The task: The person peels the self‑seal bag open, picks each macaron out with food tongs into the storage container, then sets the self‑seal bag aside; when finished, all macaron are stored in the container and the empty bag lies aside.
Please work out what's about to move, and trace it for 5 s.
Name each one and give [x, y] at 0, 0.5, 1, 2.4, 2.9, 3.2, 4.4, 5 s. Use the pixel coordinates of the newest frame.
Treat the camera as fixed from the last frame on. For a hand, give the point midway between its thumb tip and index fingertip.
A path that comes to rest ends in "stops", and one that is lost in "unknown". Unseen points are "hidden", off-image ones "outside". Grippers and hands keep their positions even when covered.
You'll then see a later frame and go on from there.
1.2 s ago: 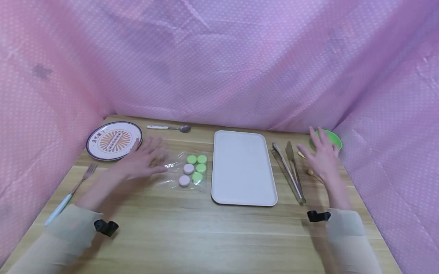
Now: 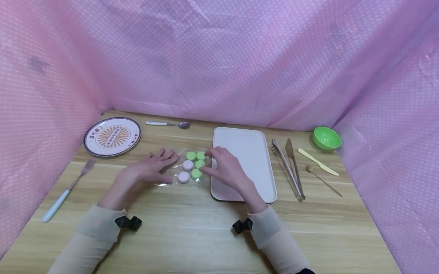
right hand: [200, 163] [195, 183] [197, 182] [209, 181] [205, 172] [209, 172] [208, 166] [204, 162]

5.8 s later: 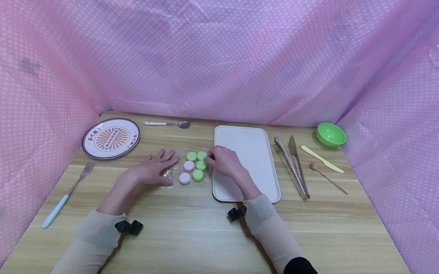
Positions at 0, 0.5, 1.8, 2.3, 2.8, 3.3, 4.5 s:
metal food tongs: [292, 166] [292, 166] [292, 166] [292, 166] [292, 165] [291, 165] [263, 151]
right hand: [206, 160] [207, 158] [287, 154] [290, 157] [291, 157] [292, 156] [261, 150]

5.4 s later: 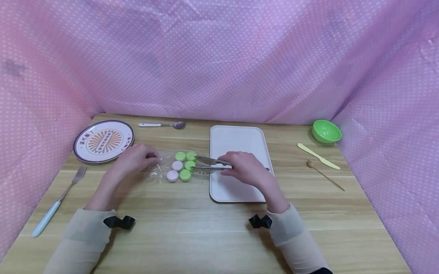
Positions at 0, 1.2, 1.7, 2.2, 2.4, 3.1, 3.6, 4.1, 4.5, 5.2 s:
metal food tongs: [221, 165] [218, 166] [218, 166] [231, 160] [244, 149] [249, 146] [249, 146] [249, 147] [257, 144] [223, 164]
green macaron: [190, 165] [190, 165] [190, 165] [203, 157] [218, 143] [224, 138] stops
right hand: [218, 170] [215, 173] [215, 173] [227, 163] [240, 154] [244, 148] [245, 148] [246, 148] [251, 145] [219, 168]

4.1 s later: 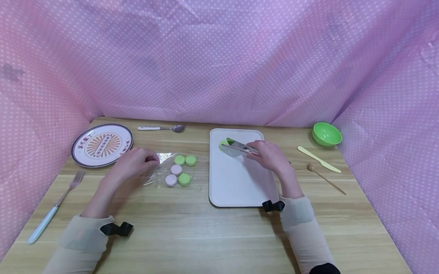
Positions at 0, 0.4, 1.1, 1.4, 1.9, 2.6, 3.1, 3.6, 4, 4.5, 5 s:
metal food tongs: [249, 150] [257, 147] [223, 167] [218, 168] [216, 164] [216, 163] [215, 165] [216, 165] [219, 164] [261, 152] [268, 150]
green macaron: [191, 161] [191, 161] [191, 161] [191, 161] [190, 159] [190, 160] [190, 163] [190, 163] [192, 161] [236, 143] [244, 142]
right hand: [245, 151] [251, 148] [219, 172] [214, 174] [213, 170] [213, 169] [213, 171] [213, 171] [217, 171] [257, 156] [266, 154]

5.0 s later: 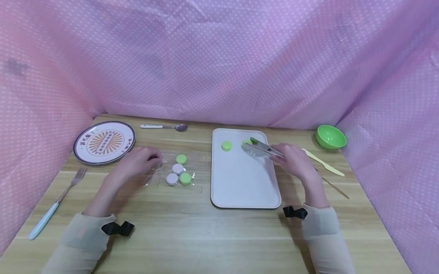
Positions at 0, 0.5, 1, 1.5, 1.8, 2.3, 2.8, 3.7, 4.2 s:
metal food tongs: [272, 151] [271, 153] [271, 153] [272, 153] [271, 153] [271, 153] [275, 152] [223, 166] [225, 164]
right hand: [269, 155] [269, 157] [269, 156] [269, 157] [269, 157] [269, 157] [271, 155] [220, 171] [222, 168]

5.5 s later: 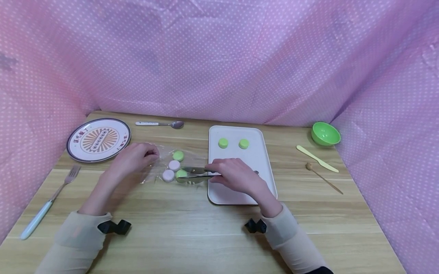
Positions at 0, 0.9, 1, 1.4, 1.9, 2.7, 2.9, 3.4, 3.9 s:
metal food tongs: [209, 173] [212, 169] [212, 169] [221, 164] [254, 157] [252, 160] stops
green macaron: [181, 175] [186, 170] [186, 170] [195, 162] [228, 150] [225, 156] stops
right hand: [207, 179] [209, 175] [209, 176] [220, 169] [251, 160] [248, 164] stops

